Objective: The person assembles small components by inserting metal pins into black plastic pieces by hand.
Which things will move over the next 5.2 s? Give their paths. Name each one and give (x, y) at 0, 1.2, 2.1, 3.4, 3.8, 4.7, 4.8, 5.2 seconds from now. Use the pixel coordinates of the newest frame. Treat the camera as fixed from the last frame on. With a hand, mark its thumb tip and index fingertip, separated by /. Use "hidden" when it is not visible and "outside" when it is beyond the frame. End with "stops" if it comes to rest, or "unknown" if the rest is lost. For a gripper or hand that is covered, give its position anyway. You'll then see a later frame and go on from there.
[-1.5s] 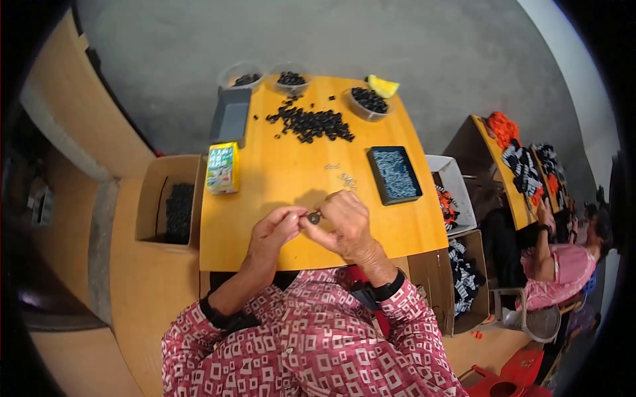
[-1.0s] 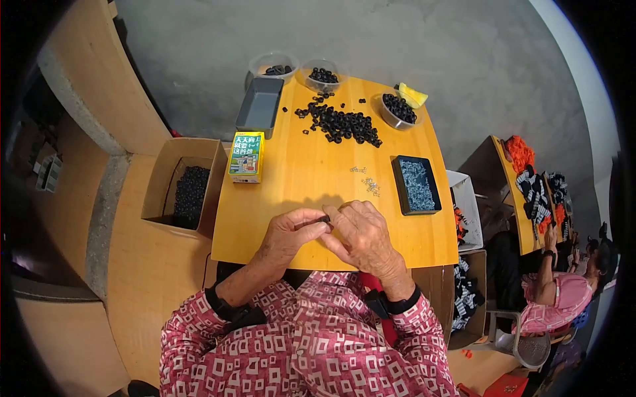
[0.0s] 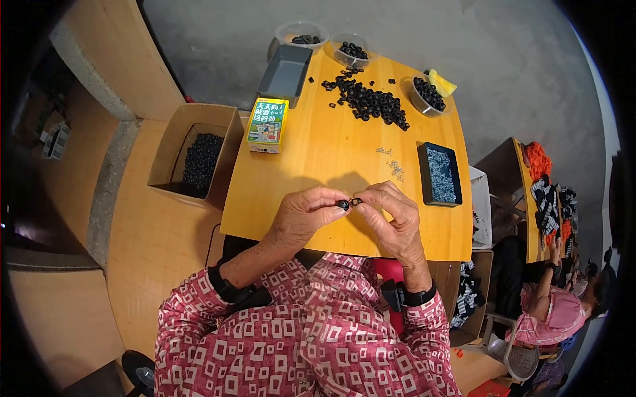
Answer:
round black plastic cord lock: (345, 204) (345, 204) (344, 203) (346, 214) (353, 212) (336, 225) (337, 216) (345, 209)
left hand: (341, 212)/(345, 200) (339, 209)/(345, 203) (339, 208)/(344, 204) (341, 213)/(340, 206) (339, 197)/(340, 190) (345, 188)/(367, 193) (341, 186)/(355, 189) (340, 210)/(343, 205)
right hand: (359, 208)/(359, 198) (350, 215)/(351, 194) (342, 214)/(351, 192) (343, 220)/(352, 213) (346, 218)/(361, 214) (327, 225)/(337, 216) (331, 219)/(343, 211) (341, 215)/(348, 196)

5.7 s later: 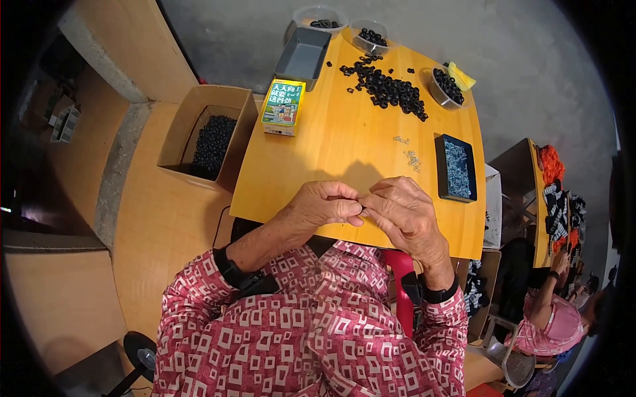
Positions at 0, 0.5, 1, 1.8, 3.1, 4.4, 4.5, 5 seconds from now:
round black plastic cord lock: (361, 208) (364, 205) (365, 206) (365, 204) (358, 199) stops
left hand: (356, 206)/(362, 202) (359, 213)/(364, 201) (361, 214)/(366, 202) (361, 211)/(366, 200) (354, 204)/(358, 197) (356, 199)/(357, 177) (356, 196)/(355, 172) (352, 194)/(350, 170)
right hand: (371, 211)/(366, 197) (375, 209)/(379, 197) (372, 211)/(378, 200) (377, 206)/(377, 199) (358, 209)/(365, 191) (352, 203)/(363, 194) (350, 204)/(361, 192) (363, 204)/(363, 189)

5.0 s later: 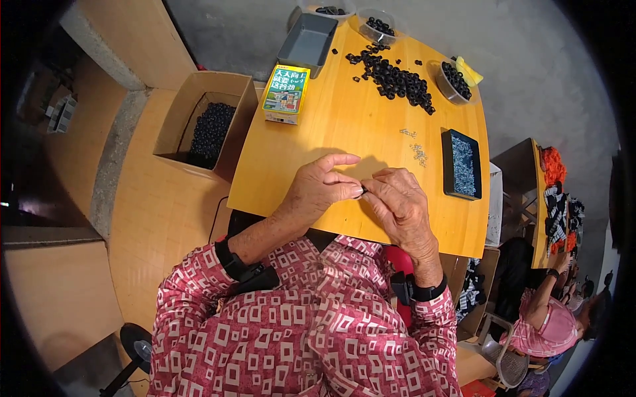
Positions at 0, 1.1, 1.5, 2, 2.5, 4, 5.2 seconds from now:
round black plastic cord lock: (363, 190) (357, 185) (361, 185) (360, 183) (361, 184) (346, 201) (370, 186)
left hand: (357, 188)/(355, 163) (355, 185)/(360, 187) (355, 188)/(359, 190) (354, 185)/(359, 185) (353, 185)/(359, 190) (357, 161)/(377, 173) (358, 169)/(365, 171)
right hand: (368, 198)/(368, 183) (355, 195)/(362, 178) (366, 192)/(365, 180) (352, 196)/(364, 170) (360, 191)/(370, 174) (336, 200)/(347, 193) (362, 190)/(378, 190)

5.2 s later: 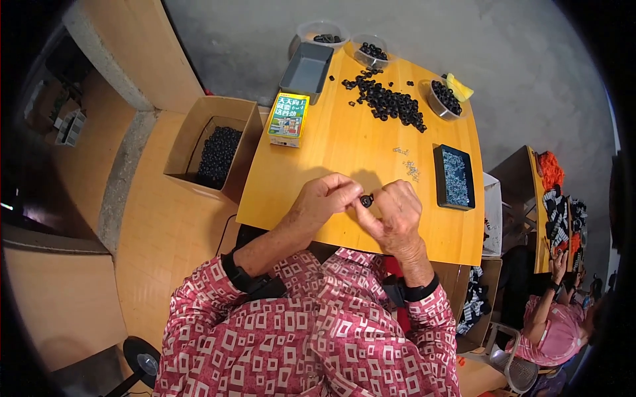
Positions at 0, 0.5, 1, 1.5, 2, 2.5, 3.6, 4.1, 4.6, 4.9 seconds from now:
round black plastic cord lock: (366, 200) (362, 201) (359, 199) (353, 202) (358, 201) (359, 196) (362, 202) (362, 203) (360, 206) (361, 210)
left hand: (354, 185)/(362, 188) (361, 203)/(362, 204) (358, 197)/(361, 199) (350, 180)/(357, 184) (348, 190)/(352, 193) (357, 199)/(360, 199) (357, 204)/(362, 207) (357, 204)/(361, 208) (355, 209)/(356, 206) (355, 211)/(357, 207)
right hand: (359, 205)/(374, 204) (355, 206)/(372, 206) (351, 207)/(371, 203) (344, 203)/(358, 196) (350, 204)/(367, 198) (352, 204)/(368, 200) (357, 210)/(374, 200) (355, 212)/(373, 202) (357, 213)/(372, 209) (357, 216)/(371, 213)

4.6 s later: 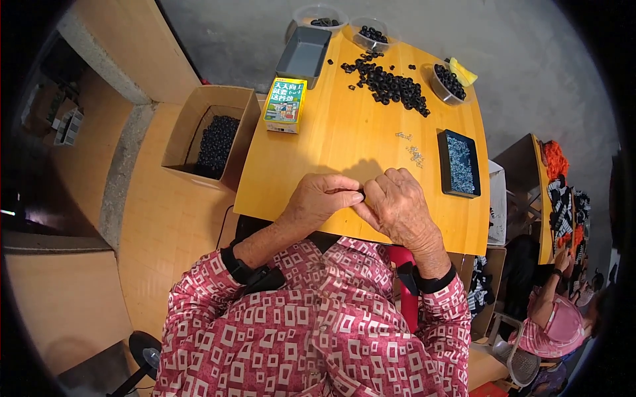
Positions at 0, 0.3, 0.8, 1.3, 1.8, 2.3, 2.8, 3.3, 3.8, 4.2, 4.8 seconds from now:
round black plastic cord lock: (361, 194) (362, 197) (364, 199) (363, 199) (368, 204) (364, 202) (359, 200) (373, 188) (386, 175) (421, 162) (383, 181)
left hand: (356, 197)/(357, 193) (356, 199)/(358, 194) (358, 200)/(360, 199) (357, 199)/(359, 199) (357, 194)/(359, 200) (369, 172)/(383, 179) (349, 165)/(364, 168) (347, 182)/(356, 181) (347, 184)/(355, 181) (351, 188)/(358, 185) (357, 183)/(363, 170)
right hand: (358, 200)/(374, 197) (358, 204)/(373, 200) (361, 206)/(377, 202) (356, 205)/(373, 202) (358, 203)/(378, 207) (341, 206)/(347, 197) (349, 197)/(365, 199) (356, 185)/(375, 192) (372, 172)/(393, 180) (408, 160)/(425, 159) (375, 182)/(391, 170)

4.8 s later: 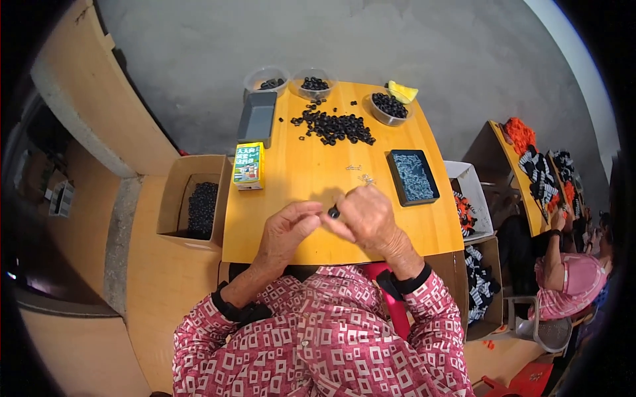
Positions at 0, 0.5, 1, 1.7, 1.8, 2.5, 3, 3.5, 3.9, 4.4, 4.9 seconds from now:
round black plastic cord lock: (334, 211) (256, 195) hidden hidden hidden hidden hidden hidden hidden hidden hidden
small black plastic plunger piece: hidden hidden hidden hidden hidden hidden hidden hidden (353, 146) (305, 194) (304, 195)
left hand: (314, 219)/(319, 207) (246, 197)/(247, 184) (209, 202)/(212, 194) (281, 206)/(286, 201) (277, 206)/(283, 201) (281, 214)/(287, 209) (282, 215)/(288, 209) (280, 214)/(288, 212) (283, 204)/(291, 203) (296, 190)/(303, 189) (298, 195)/(302, 193)
right hand: (329, 215)/(338, 201) (318, 225)/(321, 214) (328, 226)/(328, 215) (322, 235)/(322, 212) (323, 235)/(321, 212) (325, 236)/(323, 215) (325, 237)/(323, 215) (359, 162)/(355, 144) (353, 150)/(355, 145) (306, 194)/(308, 183) (305, 199)/(307, 190)

